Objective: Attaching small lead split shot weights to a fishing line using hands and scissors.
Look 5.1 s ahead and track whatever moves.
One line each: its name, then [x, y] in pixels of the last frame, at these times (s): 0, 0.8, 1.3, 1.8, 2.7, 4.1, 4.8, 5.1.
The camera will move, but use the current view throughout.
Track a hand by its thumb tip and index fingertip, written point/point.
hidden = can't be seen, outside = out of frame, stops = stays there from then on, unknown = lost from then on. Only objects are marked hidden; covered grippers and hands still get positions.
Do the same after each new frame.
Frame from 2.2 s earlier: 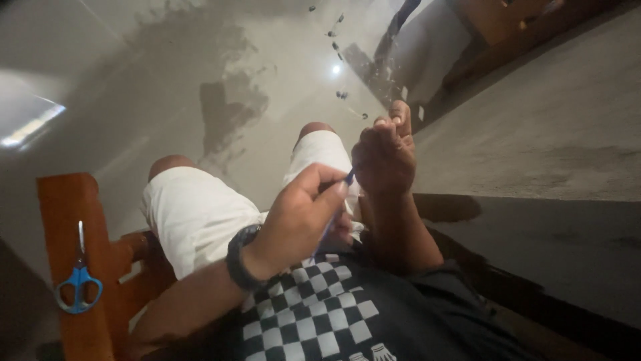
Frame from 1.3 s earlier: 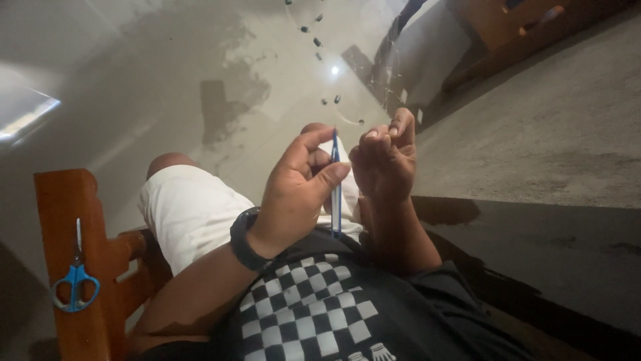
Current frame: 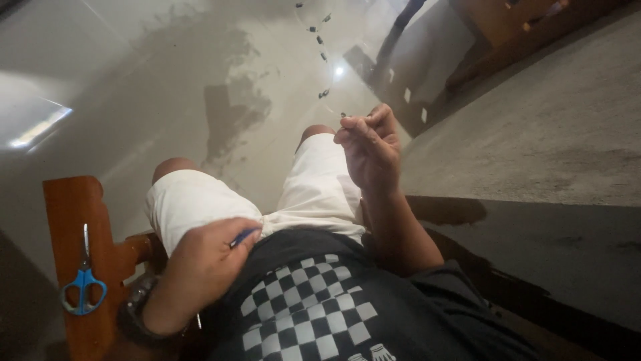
blue netting needle: [236, 243] [249, 252] [269, 239] [273, 243] hidden [361, 143] [306, 239] [349, 229]
fishing line with lead weights: [324, 93] [310, 99] [318, 88] [310, 82] [340, 79] [338, 104] [327, 96] [317, 102]
left hand: [256, 234]/[263, 230] [252, 253]/[247, 262] [263, 240]/[264, 241] [268, 249]/[275, 239] [278, 236]/[284, 235] [373, 161]/[375, 129] [297, 219]/[310, 197] [353, 207]/[349, 193]
right hand: [360, 123]/[368, 123] [344, 136]/[351, 135] [366, 125]/[369, 122] [349, 119]/[345, 109] [366, 105]/[375, 112] [362, 152]/[375, 152] [354, 137]/[367, 140] [359, 134]/[371, 135]

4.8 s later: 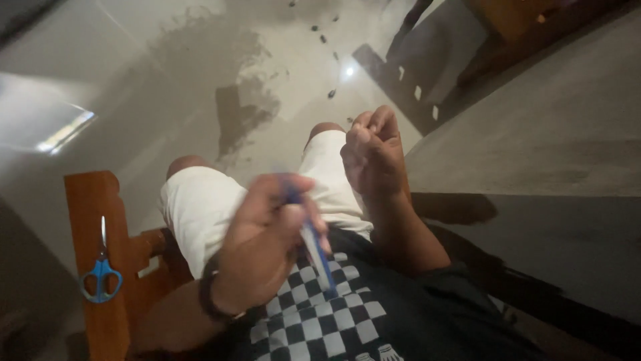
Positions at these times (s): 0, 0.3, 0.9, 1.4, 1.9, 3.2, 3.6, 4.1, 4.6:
blue netting needle: [309, 233] [353, 225] [324, 174] [200, 181] [320, 231] [370, 125] [395, 130] [375, 129] [215, 273]
fishing line with lead weights: [332, 93] [322, 99] [325, 102] [325, 92] [310, 101] [347, 65] [339, 71] [331, 102] [333, 80]
left hand: [299, 213]/[313, 192] [357, 203]/[354, 190] [320, 155]/[315, 126] [216, 186]/[224, 178] [307, 230]/[309, 234] [338, 130]/[355, 139] [355, 132]/[371, 133] [340, 142]/[375, 118] [227, 276]/[230, 274]
right hand: [358, 134]/[372, 137] [363, 130]/[375, 131] [372, 139]/[383, 135] [359, 130]/[373, 132] [353, 139]/[360, 135] [402, 147]/[409, 146] [392, 142]/[395, 145] [377, 139]/[388, 139] [367, 104]/[376, 108]

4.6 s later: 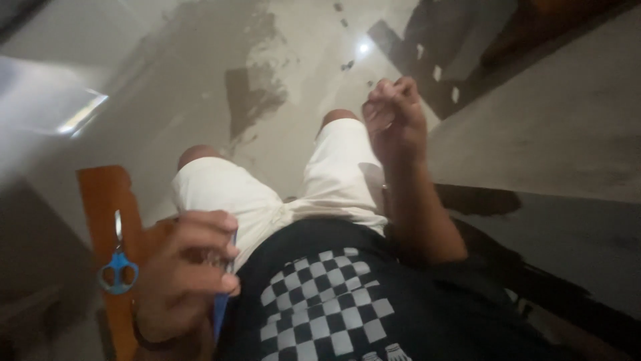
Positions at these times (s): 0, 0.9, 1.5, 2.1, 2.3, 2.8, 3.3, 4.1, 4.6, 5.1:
blue-handled scissors: [118, 259] [118, 259] [107, 251] [329, 102] [335, 95] [279, 121] [121, 252] [109, 257] stops
fishing line with lead weights: [349, 65] [306, 65] [330, 48] [334, 57] [337, 56] [331, 59] [326, 59] [298, 96] [223, 132] [224, 132]
left hand: [236, 284]/[240, 283] [224, 347]/[244, 335] [121, 265]/[108, 252] [314, 106]/[315, 99] [318, 101]/[321, 94] [262, 144]/[269, 127] [131, 268]/[118, 256] [309, 117]/[321, 117] [237, 165]/[254, 150] [241, 161]/[255, 140]
right hand: [385, 92]/[396, 96] [363, 75]/[378, 81] [387, 71]/[386, 73] [399, 77]/[397, 79] [395, 78]/[396, 81] [395, 82]/[381, 86] [404, 80]/[406, 81] [398, 106]/[394, 102] [321, 128]/[316, 128] [301, 117]/[301, 119]

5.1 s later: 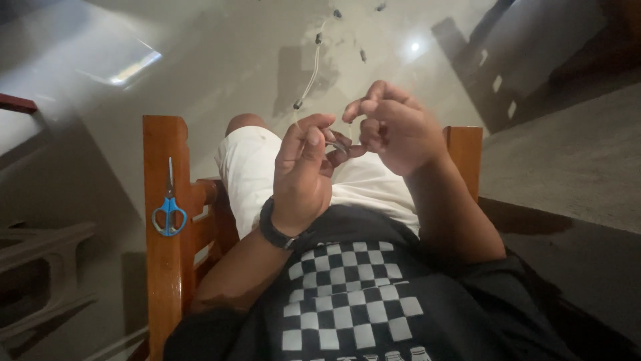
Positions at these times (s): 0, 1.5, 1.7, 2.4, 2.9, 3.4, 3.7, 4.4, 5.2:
fishing line with lead weights: [298, 104] [311, 102] [304, 99] [302, 102] [295, 101] [294, 102] [296, 102] [290, 106] [286, 109]
left hand: [312, 135]/[327, 117] [317, 131]/[330, 112] [312, 131]/[327, 113] [314, 130]/[327, 110] [308, 129]/[320, 110] [304, 134]/[320, 115] [309, 136]/[325, 119] [299, 135]/[321, 124] [288, 138]/[317, 137]
right hand: [374, 102]/[375, 104] [340, 139]/[340, 131] [341, 138]/[345, 136] [365, 127]/[363, 125] [359, 135]/[359, 134] [362, 138]/[358, 141] [359, 113]/[361, 110] [336, 90]/[349, 52] [362, 93]/[359, 104]

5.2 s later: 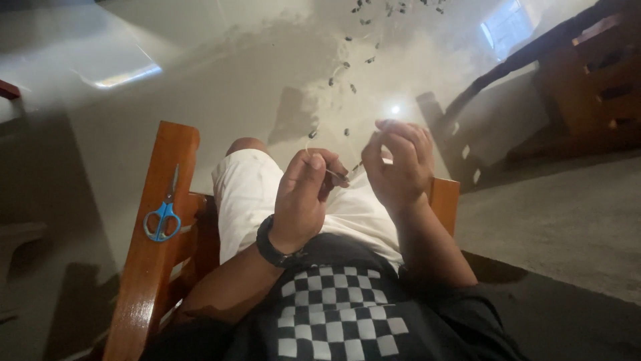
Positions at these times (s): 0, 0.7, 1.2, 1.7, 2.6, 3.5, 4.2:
fishing line with lead weights: [314, 134] [327, 147] [333, 157] [341, 160] [342, 165] [340, 144] [362, 142]
left hand: [315, 158]/[336, 162] [330, 172]/[348, 181] [339, 188]/[357, 195] [350, 196]/[367, 196] [353, 199]/[370, 197] [338, 166]/[354, 167] [360, 157]/[375, 158]
right hand: [377, 133]/[375, 141] [380, 126]/[376, 131] [393, 148]/[398, 144] [414, 145]/[429, 135] [402, 150]/[403, 152] [402, 181]/[408, 183] [425, 196]/[424, 198]

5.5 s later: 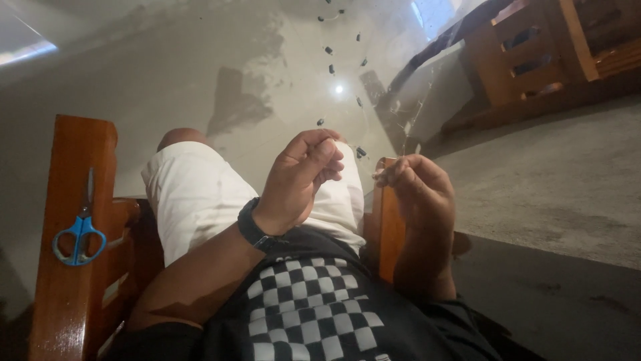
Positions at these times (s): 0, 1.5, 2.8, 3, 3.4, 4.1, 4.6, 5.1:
blue netting needle: hidden hidden [348, 121] [353, 130] [341, 130] [344, 139] [345, 136] [423, 79]
fishing line with lead weights: [322, 122] [372, 113] [374, 107] [365, 104] [353, 106] [354, 111] [358, 105] [350, 94]
left hand: [326, 144]/[338, 137] [357, 324]/[358, 336] [370, 124]/[358, 128] [370, 127]/[361, 130] [358, 126]/[350, 134] [362, 137]/[355, 142] [366, 135]/[357, 140] [441, 33]/[455, 45]
right hand: [409, 172]/[396, 175] [398, 158]/[392, 163] [373, 128]/[372, 125] [364, 124]/[373, 127] [362, 132]/[358, 127] [359, 153]/[360, 144] [372, 152]/[374, 144] [365, 118]/[363, 108]

